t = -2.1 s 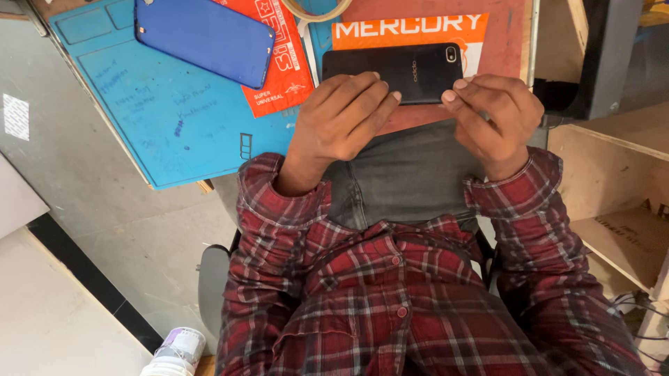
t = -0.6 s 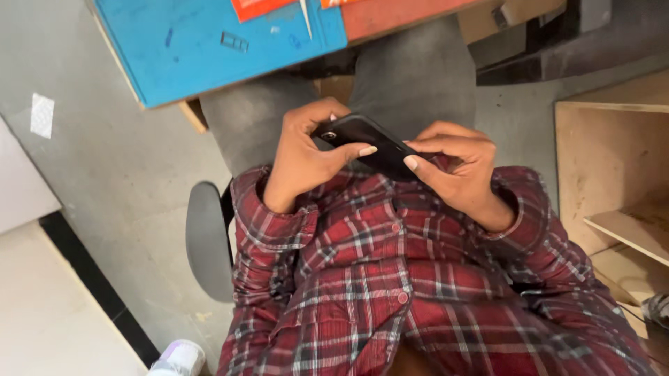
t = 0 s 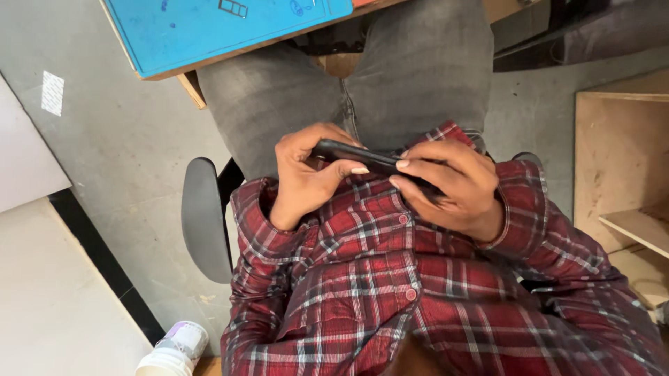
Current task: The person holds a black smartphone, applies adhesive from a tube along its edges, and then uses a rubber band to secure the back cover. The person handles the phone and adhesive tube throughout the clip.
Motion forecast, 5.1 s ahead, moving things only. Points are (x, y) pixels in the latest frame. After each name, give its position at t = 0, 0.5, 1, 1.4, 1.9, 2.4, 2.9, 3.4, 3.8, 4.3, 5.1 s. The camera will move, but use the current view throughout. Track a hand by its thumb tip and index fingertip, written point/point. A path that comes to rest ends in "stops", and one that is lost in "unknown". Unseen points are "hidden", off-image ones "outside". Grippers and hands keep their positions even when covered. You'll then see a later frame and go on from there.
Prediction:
black smartphone: (378, 167) (376, 172) (379, 175) (383, 169) (382, 161) (383, 162) (383, 160) (387, 159) (391, 158) (389, 154) (386, 118)
left hand: (364, 163)/(355, 148) (363, 166)/(352, 160) (359, 167)/(355, 166) (364, 169)/(359, 158) (374, 160)/(366, 150) (371, 154)/(361, 149) (373, 152)/(357, 153) (372, 152)/(367, 146) (380, 157)/(376, 152) (382, 145)/(373, 142) (396, 96)/(376, 88)
right hand: (393, 174)/(403, 162) (412, 187)/(403, 178) (401, 190)/(408, 184) (403, 170)/(406, 157) (401, 154)/(399, 145) (407, 152)/(396, 146) (400, 148)/(396, 139) (401, 149)/(401, 141) (397, 154)/(404, 143) (396, 145)/(400, 135) (421, 118)/(419, 120)

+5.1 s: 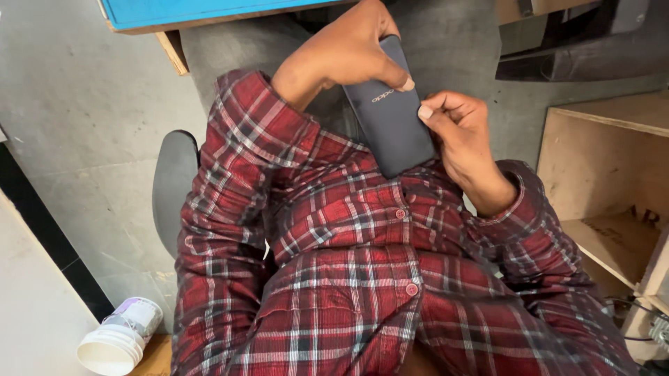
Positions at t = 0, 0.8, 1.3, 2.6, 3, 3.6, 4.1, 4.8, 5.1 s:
black smartphone: (387, 108) (384, 102) (385, 99) (397, 135) (396, 135) (395, 139) (399, 139) (400, 104) (393, 119)
left hand: (401, 85)/(381, 73) (398, 78)/(379, 65) (395, 77)/(370, 62) (397, 144)/(390, 128) (395, 153)/(388, 138) (396, 151)/(388, 135) (398, 153)/(391, 139) (394, 127)/(382, 121) (392, 142)/(379, 132)
right hand: (422, 111)/(419, 113) (398, 133)/(406, 99) (413, 122)/(410, 93) (428, 139)/(435, 120) (417, 151)/(437, 126) (417, 147)/(435, 126) (425, 149)/(437, 130) (446, 121)/(474, 72) (429, 137)/(451, 116)

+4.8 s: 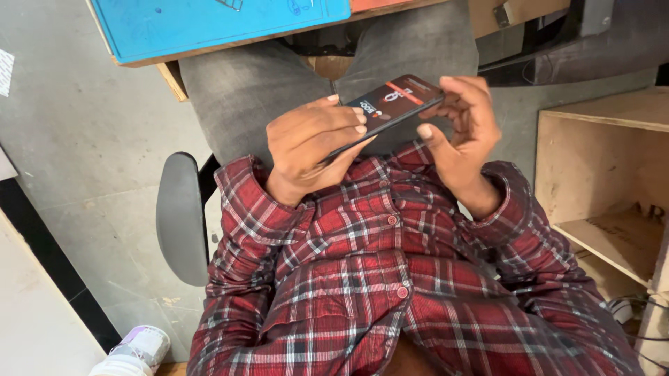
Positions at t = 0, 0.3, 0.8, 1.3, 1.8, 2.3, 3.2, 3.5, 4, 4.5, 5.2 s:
black smartphone: (378, 113) (372, 127) (367, 134) (357, 136) (354, 141) (357, 146) (362, 171) (386, 126) (375, 136) (370, 138) (374, 133)
left hand: (373, 133)/(361, 128) (373, 148)/(359, 139) (366, 151)/(357, 144) (357, 150)/(341, 142) (335, 149)/(322, 136) (330, 152)/(320, 140) (345, 202)/(348, 194) (370, 170)/(359, 117) (370, 129)/(360, 127) (368, 129)/(359, 127) (377, 118)/(372, 119)
right hand: (423, 126)/(445, 80) (409, 141)/(427, 121) (404, 142)/(416, 135) (411, 138)/(422, 139) (406, 151)/(419, 136) (404, 162)/(416, 155) (417, 147)/(373, 139) (404, 148)/(403, 131) (398, 153)/(411, 124) (391, 158)/(409, 131) (403, 152)/(418, 117)

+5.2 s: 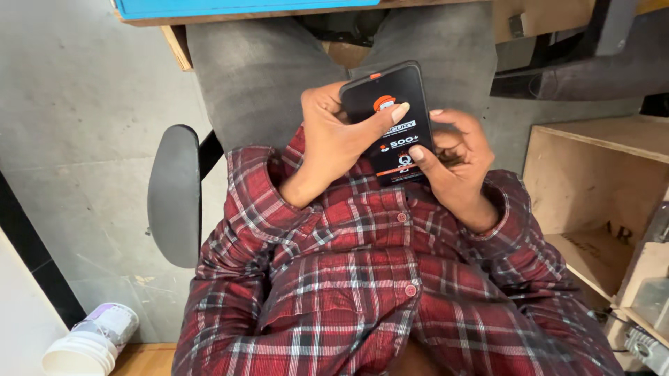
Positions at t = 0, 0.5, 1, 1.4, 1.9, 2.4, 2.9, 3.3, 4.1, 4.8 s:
black smartphone: (391, 123) (392, 122) (396, 117) (398, 114) (400, 116) (403, 116) (410, 122) (403, 125) (412, 129) (433, 116)
left hand: (400, 107)/(394, 107) (399, 107)/(395, 103) (397, 96)/(397, 101) (383, 89)/(393, 92) (373, 82)/(397, 88) (377, 87)/(397, 102) (394, 100)/(409, 102) (394, 99)/(403, 100) (399, 96)/(415, 83) (428, 134)/(406, 46)
right hand: (416, 147)/(435, 113) (417, 146)/(438, 111) (426, 131)/(440, 98) (401, 144)/(433, 86) (398, 150)/(421, 99) (398, 151)/(420, 104) (414, 129)/(413, 108) (425, 145)/(415, 126) (453, 128)/(408, 123) (472, 116)/(429, 94)

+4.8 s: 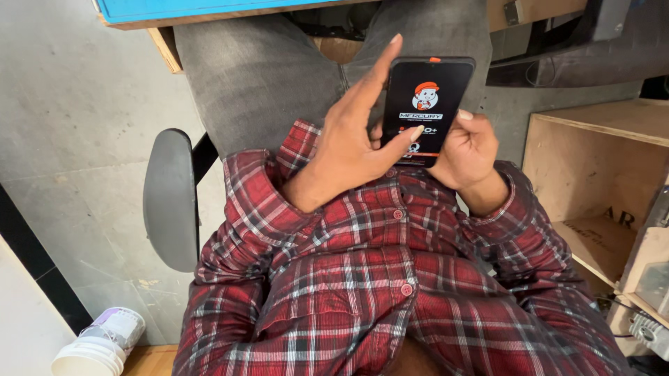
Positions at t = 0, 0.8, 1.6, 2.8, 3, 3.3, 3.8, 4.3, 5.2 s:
black smartphone: (423, 112) (440, 96) (438, 97) (434, 98) (441, 94) (440, 96) (439, 95) (426, 86) (418, 100)
left hand: (419, 131)/(391, 41) (404, 82)/(400, 32) (442, 110)/(408, 45) (438, 106)/(412, 54) (415, 90)/(416, 50) (404, 89)/(416, 50) (403, 89)/(416, 55) (419, 101)/(407, 67) (408, 118)/(409, 89)
right hand: (464, 110)/(419, 90) (480, 102)/(442, 80) (475, 103)/(441, 82) (471, 104)/(436, 83) (475, 98)/(434, 79) (478, 95)/(434, 76) (479, 93)/(431, 83) (416, 117)/(424, 81) (401, 131)/(401, 108)

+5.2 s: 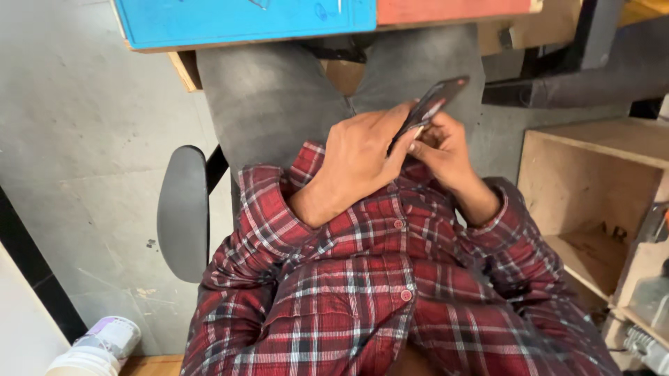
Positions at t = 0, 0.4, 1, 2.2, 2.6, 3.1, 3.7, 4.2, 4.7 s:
black smartphone: (423, 113) (334, 143) (294, 129) (294, 136) (292, 128) (309, 109) (392, 26) (398, 27) (417, 35)
small SIM card tray: hidden (253, 16) (253, 16) (253, 16) (253, 16) (253, 16) outside outside outside
left hand: (414, 130)/(415, 102) (314, 143)/(319, 121) (275, 149)/(276, 133) (273, 142)/(282, 132) (277, 134)/(281, 124) (292, 110)/(301, 101) (387, 22)/outside (391, 30)/outside outside
right hand: (405, 142)/(406, 120) (360, 32)/(351, 17) (292, 74)/(267, 54) (324, 129)/(325, 117) outside (411, 18)/outside outside outside outside

